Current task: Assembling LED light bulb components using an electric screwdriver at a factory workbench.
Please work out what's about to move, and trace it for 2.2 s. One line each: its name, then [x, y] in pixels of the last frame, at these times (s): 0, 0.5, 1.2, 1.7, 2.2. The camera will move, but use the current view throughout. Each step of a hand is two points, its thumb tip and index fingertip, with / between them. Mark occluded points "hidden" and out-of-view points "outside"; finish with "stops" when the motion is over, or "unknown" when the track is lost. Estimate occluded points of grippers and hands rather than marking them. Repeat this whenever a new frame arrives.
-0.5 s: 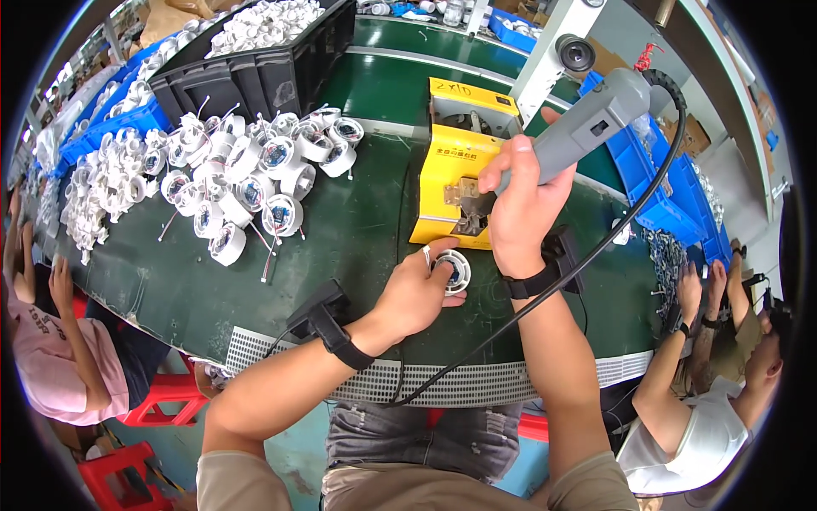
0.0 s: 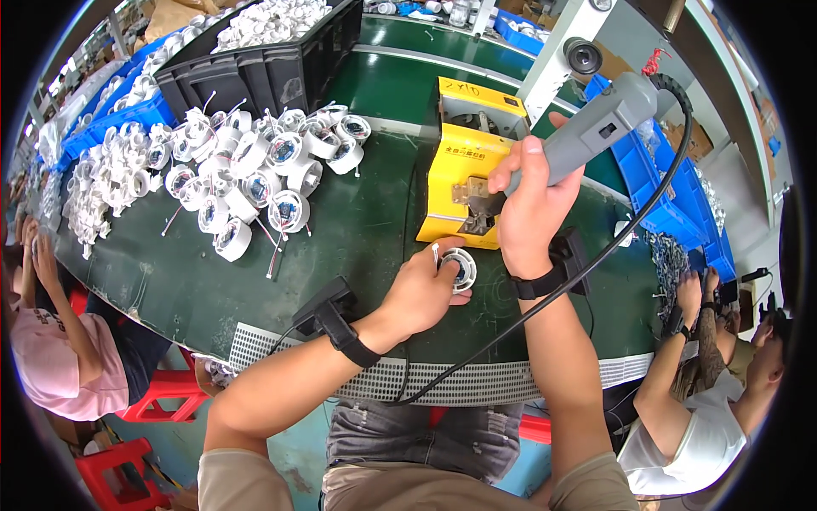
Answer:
gray electric screwdriver: [583, 137] [576, 195] [548, 188] [441, 165] [373, 151]
white round LED housing: [457, 270] [457, 269] [457, 271] [368, 268] [256, 263]
white round LED housing: [624, 234] [624, 234] [624, 234] [624, 234] [567, 242]
left hand: [455, 265]/[462, 248] [455, 262]/[466, 248] [457, 256]/[466, 247] [285, 186]/[248, 130] [366, 214]/[369, 181]
right hand: [534, 138]/[547, 118] [524, 201]/[537, 167] [501, 212]/[511, 178] [601, 190]/[630, 192] [541, 247]/[566, 221]

